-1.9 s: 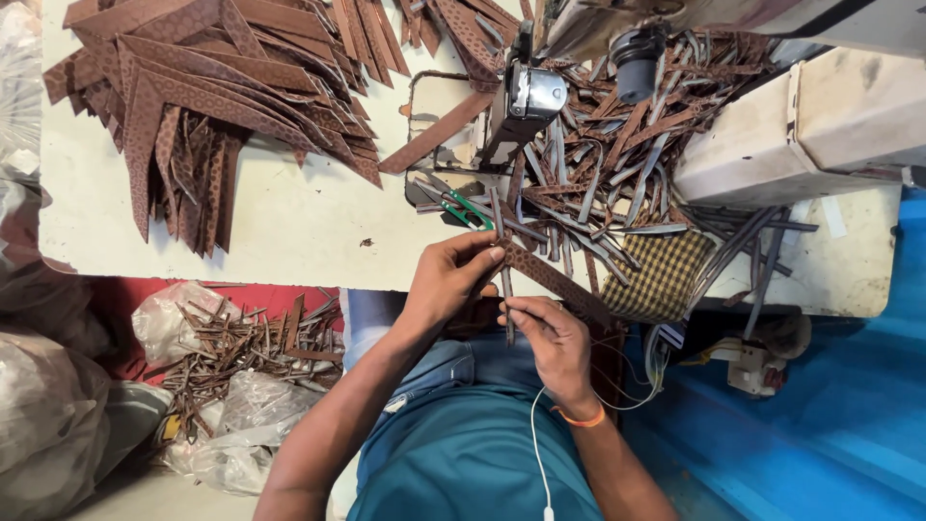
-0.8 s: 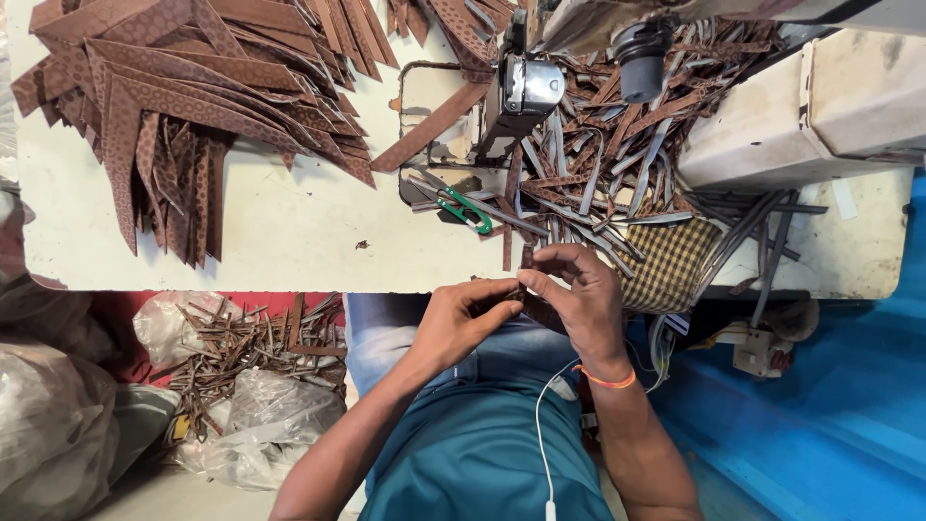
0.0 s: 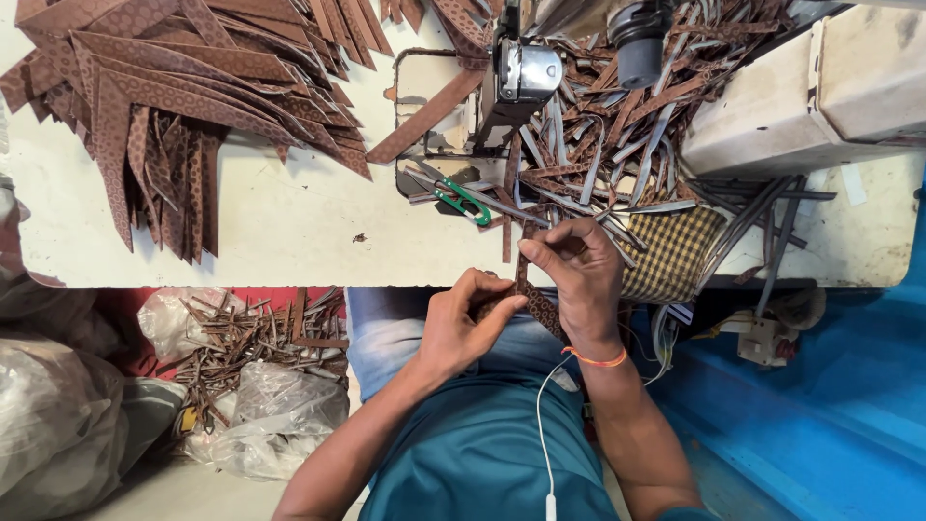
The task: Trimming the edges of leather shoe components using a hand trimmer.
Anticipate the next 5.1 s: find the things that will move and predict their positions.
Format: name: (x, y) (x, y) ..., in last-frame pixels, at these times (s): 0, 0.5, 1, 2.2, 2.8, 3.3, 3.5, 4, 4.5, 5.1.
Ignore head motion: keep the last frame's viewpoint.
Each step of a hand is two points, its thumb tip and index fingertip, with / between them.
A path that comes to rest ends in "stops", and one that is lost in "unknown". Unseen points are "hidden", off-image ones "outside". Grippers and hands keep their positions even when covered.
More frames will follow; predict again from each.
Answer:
V-shaped brown leather piece: (535, 300) (532, 300) (532, 213) (528, 102) (494, 83) (511, 75) (512, 62) (517, 45) (527, 50) (523, 108)
thin leather strip: (522, 265) (515, 261) (506, 206) (497, 151) (495, 146) (497, 146) (497, 129) (505, 83) (505, 70) (530, 54)
left hand: (516, 300)/(503, 287) (509, 290)/(497, 283) (508, 191)/(484, 161) (505, 87)/(484, 72) (481, 84)/(485, 62) (498, 89)/(484, 66) (496, 84)/(485, 49) (488, 66)/(490, 21) (481, 74)/(482, 42) (497, 101)/(485, 91)
right hand: (530, 249)/(550, 238) (534, 245)/(545, 231) (516, 241)/(538, 195) (528, 134)/(574, 60) (513, 112)/(510, 81) (509, 125)/(511, 102) (529, 101)/(524, 68) (540, 86)/(523, 43) (557, 114)/(555, 78) (490, 247)/(485, 233)

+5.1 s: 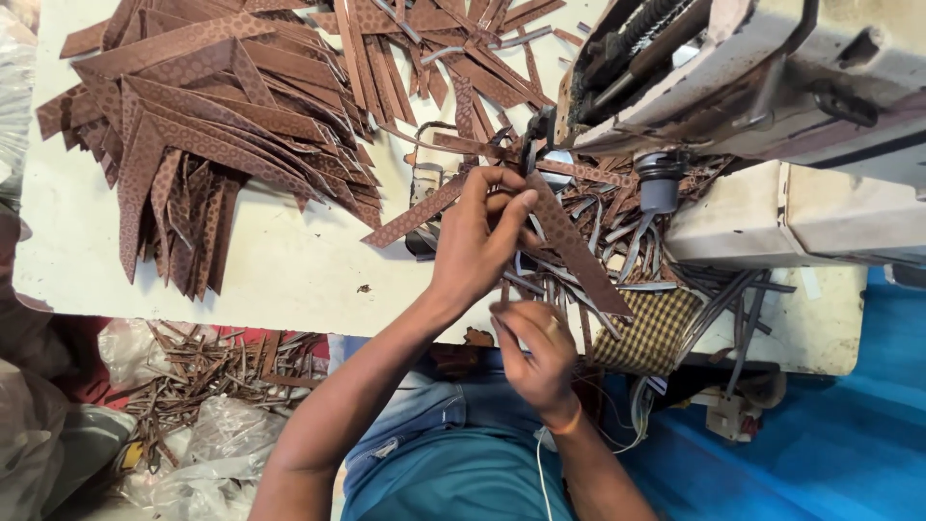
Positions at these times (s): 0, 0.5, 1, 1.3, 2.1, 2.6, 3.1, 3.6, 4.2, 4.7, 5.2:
green thread snips: (470, 264) (463, 264) (472, 252) (520, 278) (478, 196) (486, 276) stops
V-shaped brown leather piece: (550, 210) (540, 202) (532, 197) (536, 200) (537, 195) (537, 195) (537, 195) (545, 182) (497, 144) (524, 118) (487, 70)
thin leather strip: (557, 165) (550, 171) (536, 165) (540, 169) (539, 162) (539, 162) (539, 162) (522, 123) (531, 127) (548, 134) (501, 99)
V-shaped brown leather piece: (460, 174) (443, 160) (427, 147) (432, 154) (433, 171) (422, 106) (409, 27) (409, 27) hidden hidden hidden
left hand: (526, 199)/(515, 188) (474, 161)/(474, 142) (461, 175)/(462, 157) (465, 184)/(463, 165) (439, 200)/(439, 182) outside/(355, 4) (499, 99)/(504, 102) (504, 182)/(514, 169) (518, 210)/(511, 169) (514, 164)/(524, 148) (485, 87)/(484, 119)
right hand: (505, 320)/(503, 308) (478, 269)/(489, 251) (487, 262)/(495, 254) (530, 279)/(517, 267) (499, 215)/(466, 230) (484, 279)/(479, 276) (473, 285)/(481, 274) (516, 270)/(530, 241) (559, 219)/(557, 163) (793, 266)/(812, 232) outside

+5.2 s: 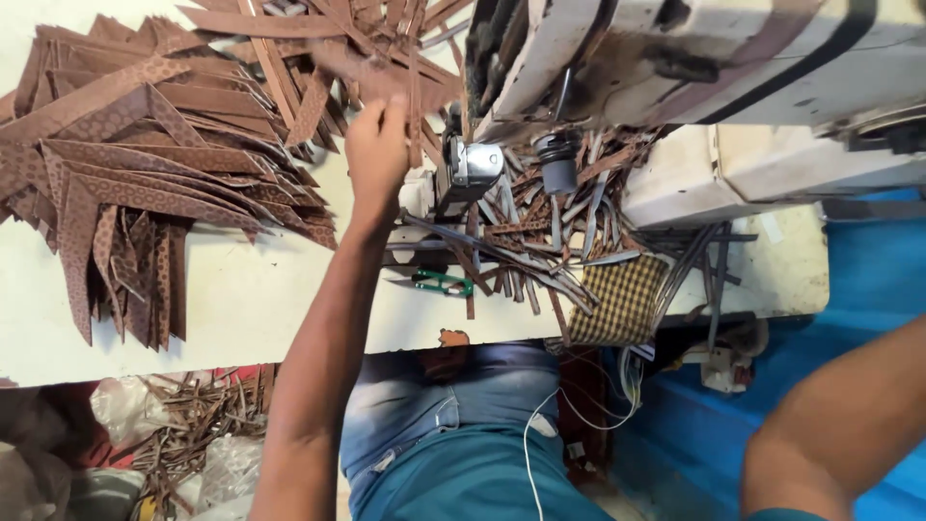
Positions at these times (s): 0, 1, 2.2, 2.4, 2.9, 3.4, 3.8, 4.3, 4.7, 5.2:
V-shaped brown leather piece: (388, 84) (416, 159) stops
V-shaped brown leather piece: (80, 188) (80, 188) (70, 212) (80, 215) (454, 329) (485, 326) (479, 312) (505, 364) stops
thin leather strip: hidden (500, 275) (484, 303) (492, 305) (480, 305) (465, 302) (458, 313) (490, 313) stops
left hand: (400, 98)/(408, 129) (473, 283)/(488, 281) (100, 211)/(71, 206) (109, 220)/(82, 209) (414, 328)/(415, 297) (462, 319)/(462, 304) (452, 303)/(453, 284) (485, 355)/(491, 332) (487, 359)/(486, 341) (486, 356)/(483, 343)
right hand: (869, 234)/(885, 214) (528, 283)/(528, 278) (492, 317)/(484, 311) (500, 315)/(492, 308) (493, 324)/(482, 319) (478, 341)/(468, 324) (481, 371)/(467, 355) (495, 334)/(494, 322) (496, 328)/(493, 318) (495, 325)/(506, 308)

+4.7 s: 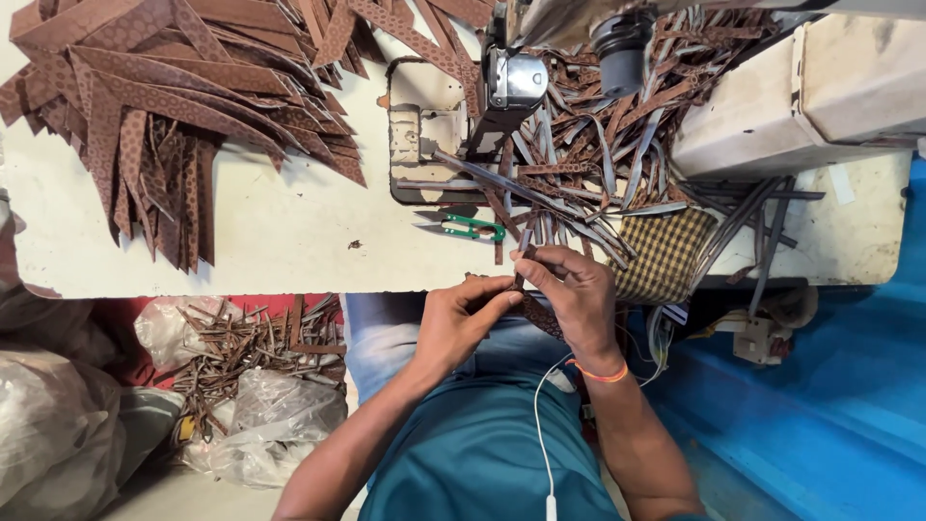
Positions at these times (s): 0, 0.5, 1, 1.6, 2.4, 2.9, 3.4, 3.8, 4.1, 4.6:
V-shaped brown leather piece: (534, 308) (531, 310) (534, 312) (531, 308) (507, 119) (506, 116) (496, 106) (496, 94) (487, 79) (491, 71)
thin leather strip: (522, 255) (524, 256) (522, 269) (515, 268) (470, 76) (462, 65) (451, 62) (451, 24) outside outside
left hand: (513, 300)/(513, 282) (512, 297)/(510, 284) (519, 307)/(504, 296) (512, 299)/(499, 292) (492, 101)/(473, 86) (486, 97)/(468, 84) (463, 86)/(473, 75) (490, 98)/(469, 77) (489, 95)/(470, 44) (489, 99)/(472, 46)
right hand: (526, 267)/(523, 257) (524, 264)/(537, 247) (524, 254)/(544, 245) (521, 247)/(537, 236) (507, 151)/(520, 108) (504, 143)/(514, 101) (519, 93)/(516, 82) (505, 131)/(499, 110) (522, 114)/(504, 81) (521, 117)/(505, 84)

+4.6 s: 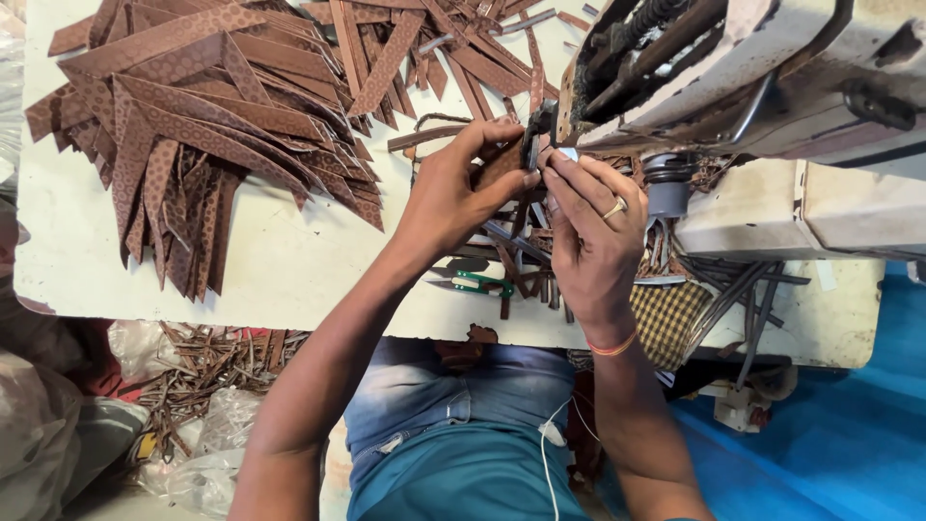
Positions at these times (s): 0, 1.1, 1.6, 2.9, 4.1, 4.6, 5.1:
green thread snips: (476, 282) (476, 282) (516, 284) (487, 239) (490, 273) stops
V-shaped brown leather piece: (532, 156) (531, 161) (541, 184) (541, 184) (502, 128) (497, 117) (490, 71)
thin leather strip: (537, 116) (517, 140) (483, 163) (483, 163) (521, 187) (527, 180) (506, 117)
left hand: (526, 178)/(514, 129) (513, 176)/(514, 136) (467, 193)/(462, 143) (367, 134)/(361, 146) (519, 201)/(508, 151) (508, 144)/(525, 157) (487, 86)/(492, 118)
right hand: (556, 200)/(547, 172) (472, 294)/(486, 272) (505, 291)/(508, 276) (490, 258)/(474, 253) (519, 285)/(526, 264) unknown

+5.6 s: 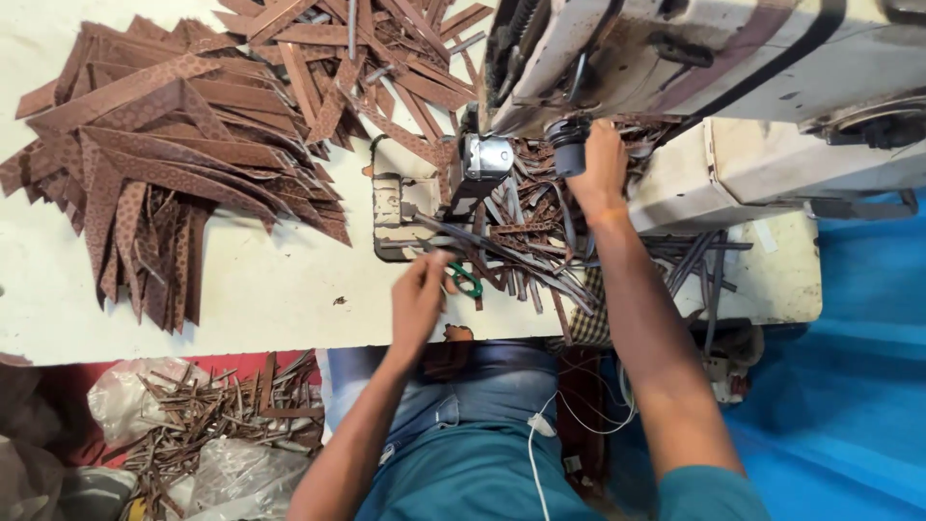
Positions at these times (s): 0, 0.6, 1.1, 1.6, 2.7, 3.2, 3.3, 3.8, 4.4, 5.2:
V-shaped brown leather piece: (104, 166) (104, 166) (88, 190) (457, 303) (485, 323) (506, 366) (506, 365) (506, 362) (505, 356) (501, 346)
thin leather strip: hidden (491, 297) (483, 337) (481, 334) (479, 313) (493, 320) (494, 317) (493, 321) (490, 321) (480, 298)
left hand: (438, 259)/(455, 261) (488, 283)/(487, 268) (125, 185)/(86, 178) (427, 300)/(428, 290) (470, 321)/(474, 299) (490, 353)/(489, 327) (490, 357)/(488, 328) (487, 360)/(486, 323) (479, 346)/(474, 338) (477, 332)/(467, 323)
right hand: (572, 140)/(584, 136) (498, 312)/(496, 294) (482, 317)/(475, 302) (487, 322)/(481, 295) (498, 347)/(494, 333) (498, 325)/(492, 314) (501, 323)/(498, 311) (500, 323)/(500, 306) (493, 308)/(508, 289) (496, 310)/(502, 286)

